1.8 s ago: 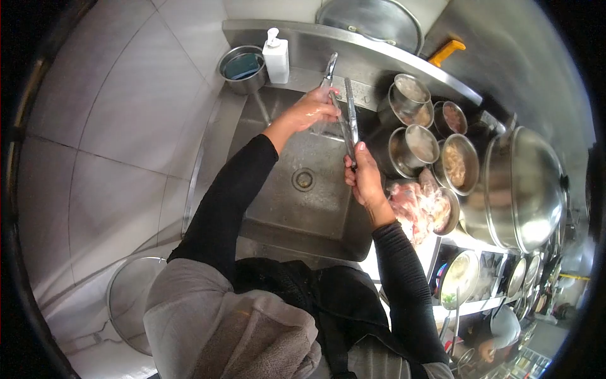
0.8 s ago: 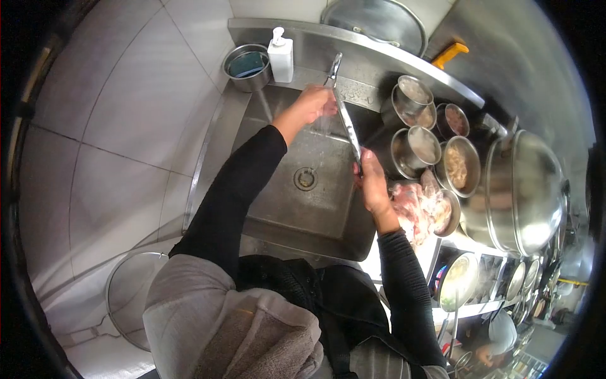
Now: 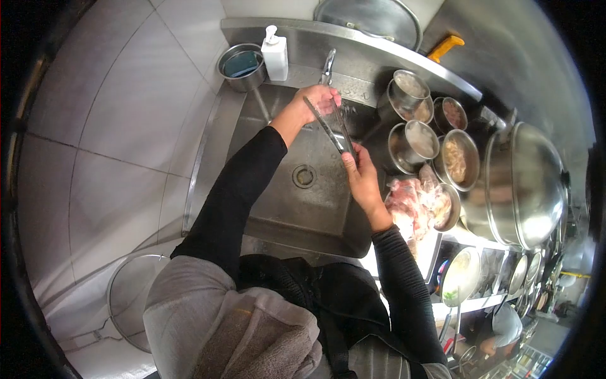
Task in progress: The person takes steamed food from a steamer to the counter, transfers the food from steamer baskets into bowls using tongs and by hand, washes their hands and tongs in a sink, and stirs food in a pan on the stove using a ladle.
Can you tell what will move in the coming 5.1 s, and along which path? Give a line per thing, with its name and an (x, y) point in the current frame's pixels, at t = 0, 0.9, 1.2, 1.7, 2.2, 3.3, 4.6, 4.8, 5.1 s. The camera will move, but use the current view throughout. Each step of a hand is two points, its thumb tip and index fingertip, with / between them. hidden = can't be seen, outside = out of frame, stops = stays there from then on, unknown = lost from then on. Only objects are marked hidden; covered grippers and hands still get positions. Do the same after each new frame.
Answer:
metal tongs: (334, 132) (341, 128) (337, 131) (352, 122) (348, 125) (339, 190) hidden (406, 371) outside
left hand: (333, 93)/(336, 92) (333, 90)/(337, 89) (334, 94)/(337, 93) (336, 89)/(338, 92) (337, 80)/(338, 88) (345, 80)/(345, 71) unknown
right hand: (347, 153)/(349, 147) (344, 152)/(350, 144) (342, 154)/(351, 145) (365, 147)/(355, 156) (358, 145)/(349, 153) (340, 204)/(353, 197) unknown

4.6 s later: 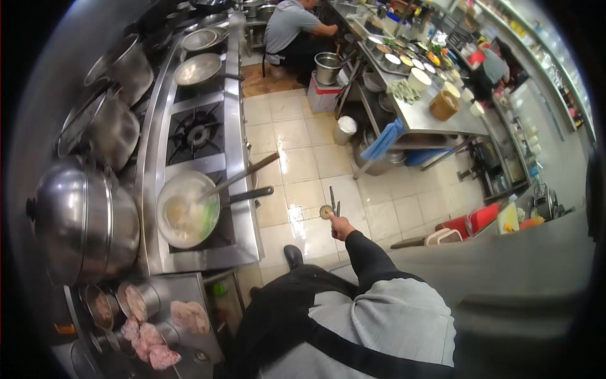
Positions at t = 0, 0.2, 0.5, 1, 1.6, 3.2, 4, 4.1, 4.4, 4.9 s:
metal tongs: hidden (343, 184) (371, 202) (357, 170) (346, 72) hidden hidden hidden hidden hidden
long-handled metal ladle: (225, 184) (225, 184) (225, 184) (225, 184) (225, 184) (225, 184) (212, 189) (213, 174) (202, 153) (213, 166)

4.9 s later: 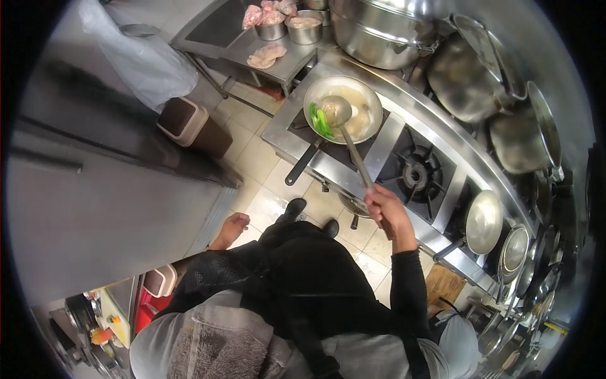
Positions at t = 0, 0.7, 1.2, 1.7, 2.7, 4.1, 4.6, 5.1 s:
long-handled metal ladle: (354, 153) (363, 160) (357, 166) (340, 165) (335, 169) outside outside outside
green leafy vegetables: (320, 121) (320, 121) (331, 123) (326, 124) (323, 126) outside outside hidden
left hand: (247, 220)/(248, 220) (232, 195)/(231, 195) (235, 179)/(236, 185) (234, 182)/(234, 189) (239, 185)/(238, 189) (302, 275)/(298, 270) (288, 282)/(286, 277) (258, 232)/(258, 226)
right hand: (368, 192)/(362, 187) (374, 201)/(367, 195) (352, 211)/(360, 198) (337, 213)/(343, 201) (334, 223)/(342, 205) outside outside outside

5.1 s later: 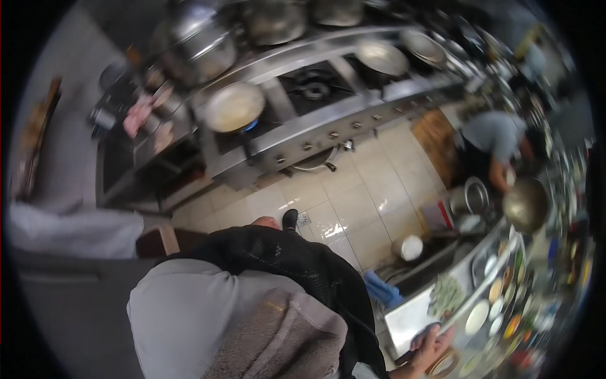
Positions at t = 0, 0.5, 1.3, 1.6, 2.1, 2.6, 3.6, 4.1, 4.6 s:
long-handled metal ladle: (478, 277) (259, 106) (231, 118) (228, 112) (226, 112) (236, 105) (226, 104) (240, 106) (231, 103)
left hand: (278, 229)/(275, 228) (233, 220)/(232, 224) (226, 214)/(227, 219) (225, 211)/(226, 216) (226, 214)/(227, 220) (223, 210)/(225, 217) stops
right hand: (435, 325)/(446, 315) (276, 135)/(279, 121) (249, 122)/(248, 128) (241, 118)/(241, 123) (243, 109)/(235, 117) (246, 114)/(246, 119) (240, 102)/(234, 108) (249, 116)/(251, 120) (241, 110)/(244, 114)

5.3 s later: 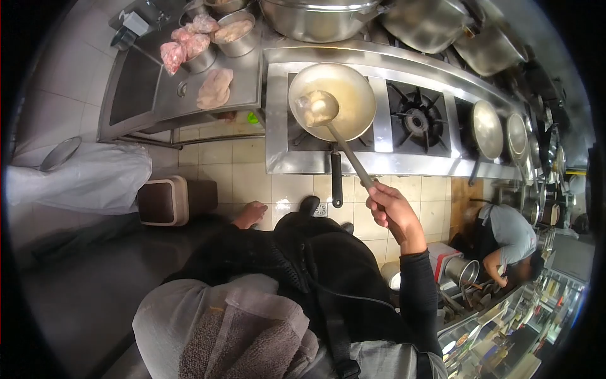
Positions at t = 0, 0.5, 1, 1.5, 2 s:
long-handled metal ladle: (348, 153) (353, 164) (369, 153) (352, 134) (340, 154)
right hand: (372, 188)/(370, 193) (380, 186)/(362, 184) (386, 178)/(375, 178) (366, 150)/(367, 155) (359, 188)/(358, 192)

